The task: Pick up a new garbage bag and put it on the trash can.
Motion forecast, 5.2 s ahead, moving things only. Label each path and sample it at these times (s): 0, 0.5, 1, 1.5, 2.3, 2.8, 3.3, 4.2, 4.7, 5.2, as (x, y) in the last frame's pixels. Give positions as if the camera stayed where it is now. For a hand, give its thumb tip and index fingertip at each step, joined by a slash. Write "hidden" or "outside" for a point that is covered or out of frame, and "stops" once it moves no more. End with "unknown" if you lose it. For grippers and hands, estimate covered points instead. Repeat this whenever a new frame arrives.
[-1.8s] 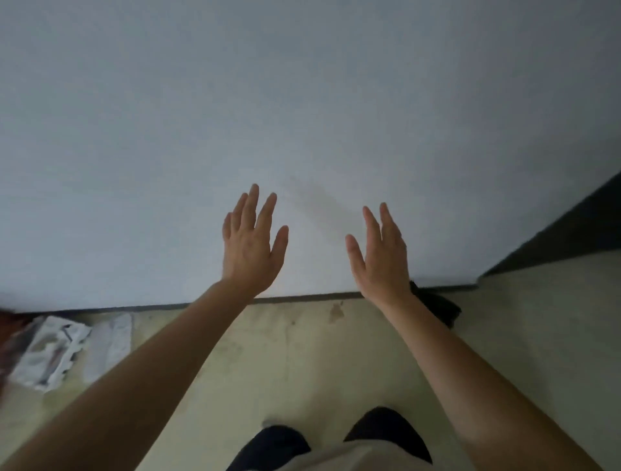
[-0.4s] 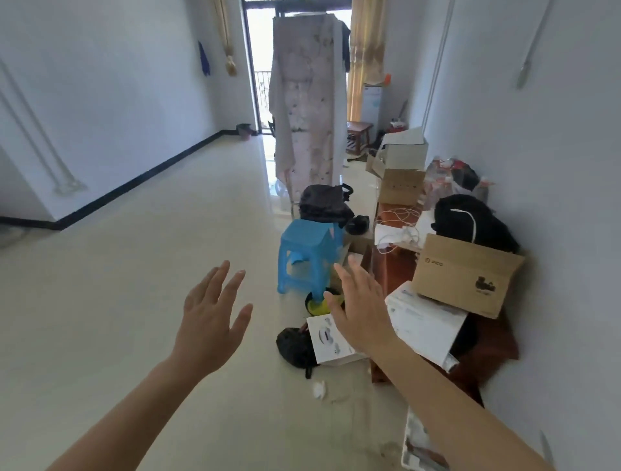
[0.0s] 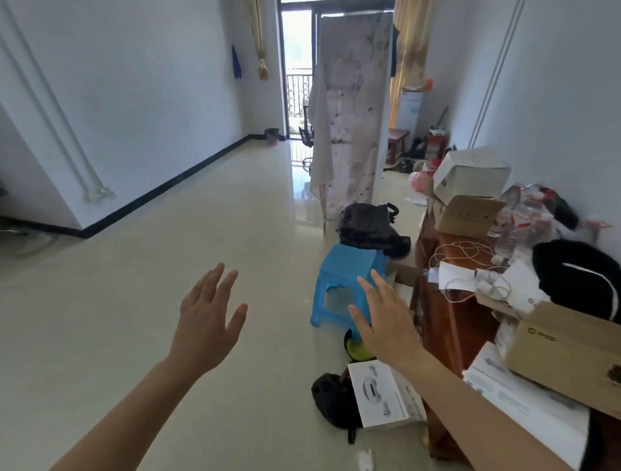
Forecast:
empty black garbage bag: (367, 224) (367, 224) (367, 224) (367, 224) (367, 224) (360, 223) (340, 215) (233, 197) (177, 215) (105, 232)
left hand: (244, 307)/(234, 278) (274, 202)/(272, 190) (255, 173)/(254, 169) (314, 159)/(318, 154) (370, 189)/(378, 188) (369, 213)/(376, 215) (348, 209)/(365, 210) (224, 186)/(224, 189) (158, 192)/(160, 198) (59, 205)/(45, 210)
right hand: (353, 305)/(361, 278) (320, 214)/(327, 203) (288, 186)/(295, 180) (335, 180)/(345, 178) (375, 205)/(385, 209) (370, 221)/(377, 226) (343, 219)/(363, 221) (201, 179)/(194, 182) (135, 192)/(135, 196) (73, 203)/(69, 207)

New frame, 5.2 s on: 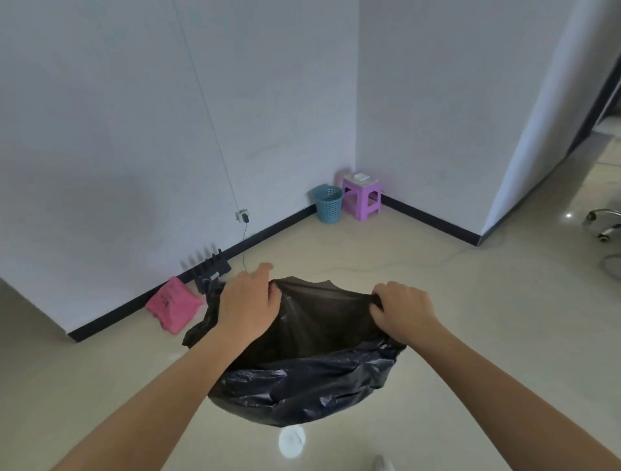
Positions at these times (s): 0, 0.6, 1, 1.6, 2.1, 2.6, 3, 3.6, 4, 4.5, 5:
empty black garbage bag: (306, 354) (327, 237) (321, 183) (333, 143) (330, 132) (324, 121) (319, 137) (321, 175) (321, 176) (326, 204) (323, 196)
left hand: (275, 280)/(273, 268) (302, 163)/(290, 152) (296, 120)/(285, 115) (310, 99)/(306, 100) (311, 92)/(308, 92) (308, 90)/(303, 90) (316, 116)/(308, 120) (310, 167)/(310, 171) (311, 168)/(310, 171) (316, 198)/(311, 197) (317, 191)/(314, 191)
right hand: (369, 297)/(375, 294) (354, 188)/(356, 192) (343, 150)/(345, 154) (350, 123)/(351, 127) (341, 114)/(342, 118) (336, 116)/(336, 120) (333, 132)/(334, 134) (335, 165)/(335, 167) (332, 169)/(332, 169) (339, 199)/(337, 196) (329, 192)/(333, 191)

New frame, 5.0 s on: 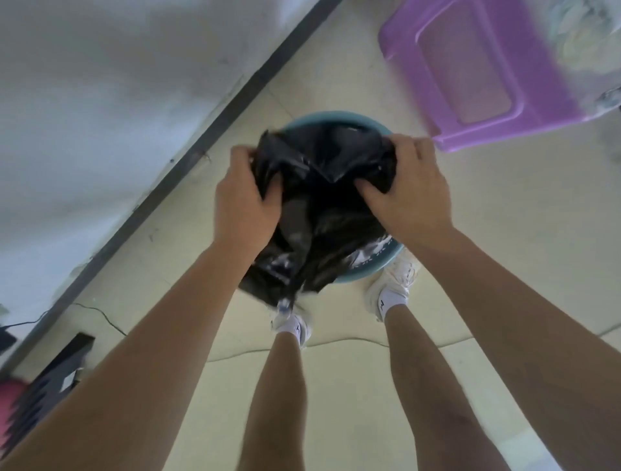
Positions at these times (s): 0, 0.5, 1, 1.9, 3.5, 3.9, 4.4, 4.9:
empty black garbage bag: (318, 209) (325, 209) (361, 233) (341, 200) (339, 172) (348, 183) (358, 196) (364, 206)
teal plastic trash basket: (335, 199) (339, 200) (349, 229) (337, 199) (337, 197) (345, 211) (356, 228) (358, 233)
left hand: (278, 171)/(259, 158) (275, 253)/(271, 231) (323, 242)/(308, 262) (297, 170)/(290, 188) (290, 140)/(285, 146) unknown
right hand: (362, 177)/(384, 140) (378, 206)/(382, 205) (437, 248)/(442, 244) (393, 175)/(402, 165) (423, 114)/(427, 116) unknown

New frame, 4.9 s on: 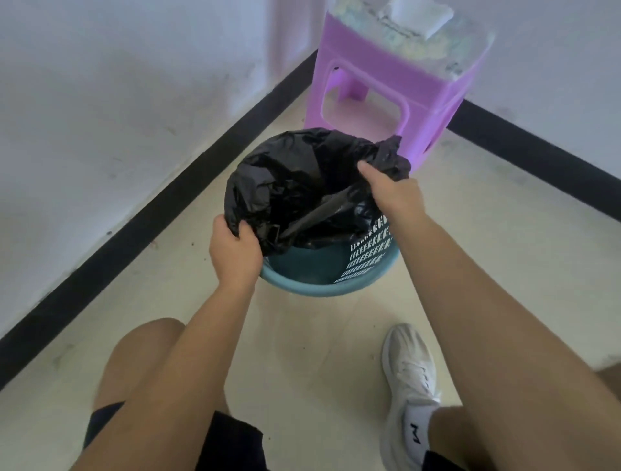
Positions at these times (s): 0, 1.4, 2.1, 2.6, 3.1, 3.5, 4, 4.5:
empty black garbage bag: (310, 189) (289, 193) (315, 205) (304, 207) (303, 197) (297, 179) (304, 137) (304, 137)
teal plastic trash basket: (315, 228) (288, 210) (313, 214) (303, 212) (303, 201) (297, 183) (306, 133) (306, 133)
left hand: (239, 222)/(242, 225) (211, 251)/(216, 250) (248, 216)/(210, 193) (268, 213)/(268, 193) (245, 232)/(208, 189) (236, 189)/(205, 170) (227, 128)/(189, 93) unknown
right hand: (367, 158)/(389, 184) (360, 244)/(359, 240) (281, 220)/(266, 204) (376, 206)/(368, 161) (366, 219)/(364, 201) (359, 183)/(386, 174) (370, 114)/(398, 80) unknown

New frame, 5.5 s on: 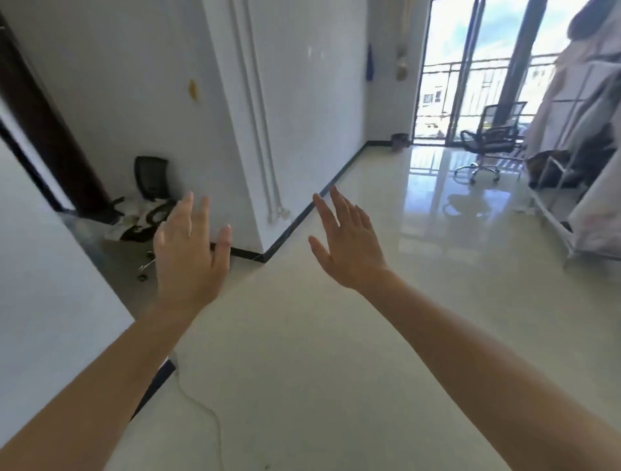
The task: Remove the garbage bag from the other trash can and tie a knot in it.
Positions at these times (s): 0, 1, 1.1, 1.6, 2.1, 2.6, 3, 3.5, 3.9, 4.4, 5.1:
left hand: (225, 228)/(205, 202) (460, 120)/(451, 109) (465, 120)/(457, 108) (458, 94)/(451, 87) (423, 92)/(417, 89) (430, 88)/(426, 86) (414, 83)/(410, 80) (412, 83)/(409, 81) (413, 83)/(410, 81) (406, 85)/(404, 84) (404, 91)/(401, 91)
right hand: (313, 237)/(323, 196) (510, 135)/(523, 116) (509, 130)/(521, 112) (481, 101)/(489, 90) (443, 97)/(447, 89) (444, 92)/(447, 86) (426, 87)/(429, 82) (427, 86)/(430, 82) (426, 88)/(428, 86) (417, 88)/(419, 87) (413, 94)/(414, 94)

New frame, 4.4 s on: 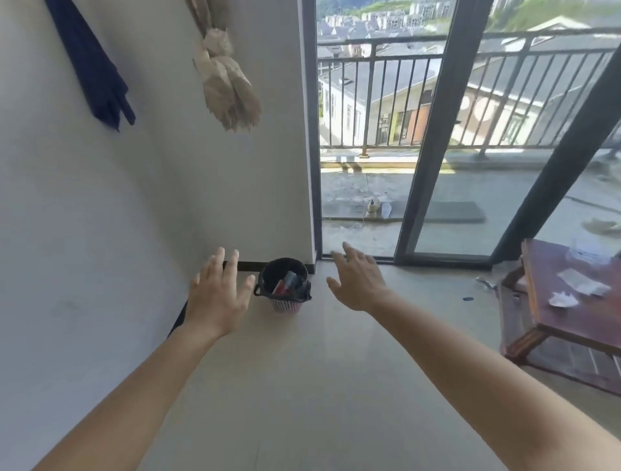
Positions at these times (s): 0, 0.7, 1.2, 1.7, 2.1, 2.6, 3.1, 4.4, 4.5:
left hand: (249, 277)/(232, 251) (273, 190)/(262, 184) (264, 235)/(255, 234) (261, 288)/(258, 295) (255, 297)/(262, 303) (259, 288)/(258, 295) (254, 274)/(256, 279) (255, 255)/(252, 257) (253, 254)/(250, 256)
right hand: (328, 276)/(335, 249) (309, 193)/(314, 186) (297, 236)/(303, 233) (304, 275)/(312, 278) (307, 282)/(299, 286) (298, 274)/(300, 279) (303, 276)/(300, 277) (286, 252)/(289, 247) (291, 246)/(290, 237)

